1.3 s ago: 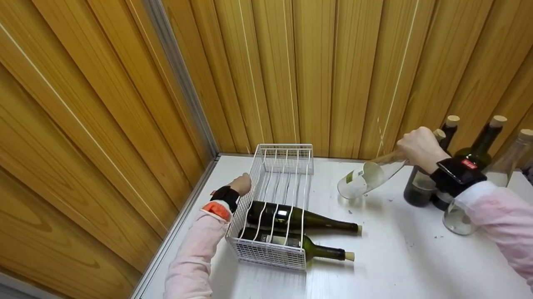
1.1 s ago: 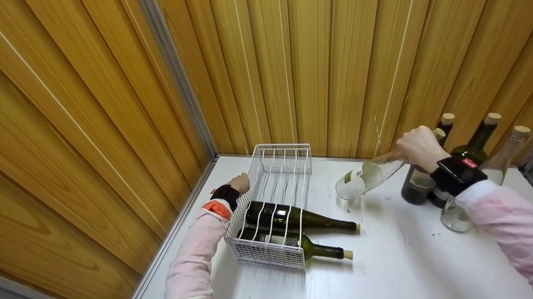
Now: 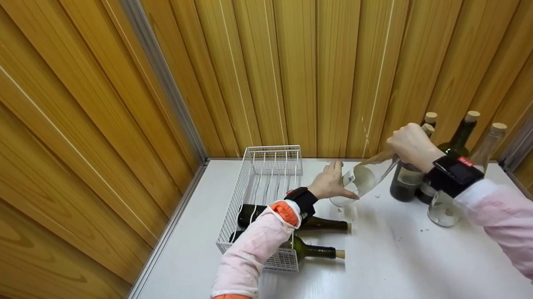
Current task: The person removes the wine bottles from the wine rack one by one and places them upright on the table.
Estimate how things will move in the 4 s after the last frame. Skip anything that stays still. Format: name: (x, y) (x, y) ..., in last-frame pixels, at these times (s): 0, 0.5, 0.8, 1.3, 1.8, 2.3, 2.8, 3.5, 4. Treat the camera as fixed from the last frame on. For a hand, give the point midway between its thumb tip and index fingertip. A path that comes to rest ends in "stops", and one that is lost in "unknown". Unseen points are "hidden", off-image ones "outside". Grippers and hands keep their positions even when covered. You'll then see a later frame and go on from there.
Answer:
clear glass wine bottle with label: hidden (367, 176) (365, 177) (364, 176) (357, 177) (355, 169) (354, 166) (359, 168) (364, 168)

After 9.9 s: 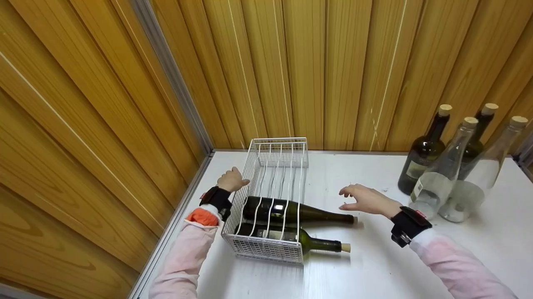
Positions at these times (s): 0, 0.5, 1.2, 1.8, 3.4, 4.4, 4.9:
tapered dark green wine bottle: (292, 212) (292, 212) (292, 212) (292, 212) (329, 212) (354, 204) (360, 201)

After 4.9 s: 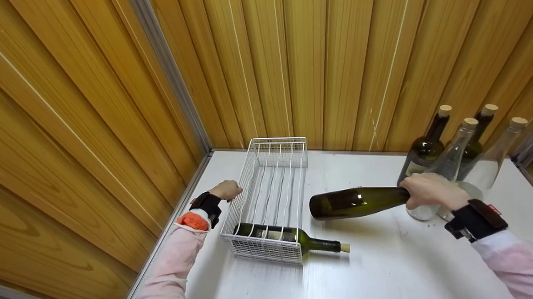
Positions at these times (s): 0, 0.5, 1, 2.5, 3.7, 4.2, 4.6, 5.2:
tapered dark green wine bottle: (360, 202) (362, 201) (364, 201) (371, 196) (371, 185) (362, 175) (361, 170) (365, 173)
left hand: (242, 197) (264, 169) (334, 184) (365, 207) (361, 201) (357, 192) stops
right hand: (414, 204) (414, 199) (416, 198) (417, 195) (410, 136) (449, 119) (423, 129) (393, 133)

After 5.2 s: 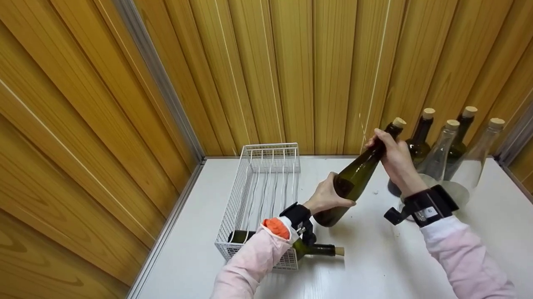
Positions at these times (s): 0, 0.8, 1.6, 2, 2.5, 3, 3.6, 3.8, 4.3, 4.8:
tapered dark green wine bottle: (356, 176) (361, 178) (393, 191) (418, 204) (449, 211) (469, 212) (473, 207) stops
left hand: (353, 195) (358, 196) (340, 189) (337, 186) (333, 184) stops
right hand: (380, 136) (387, 138) (412, 150) (439, 160) (474, 165) (495, 167) (501, 164) (500, 162) (493, 160) (493, 159)

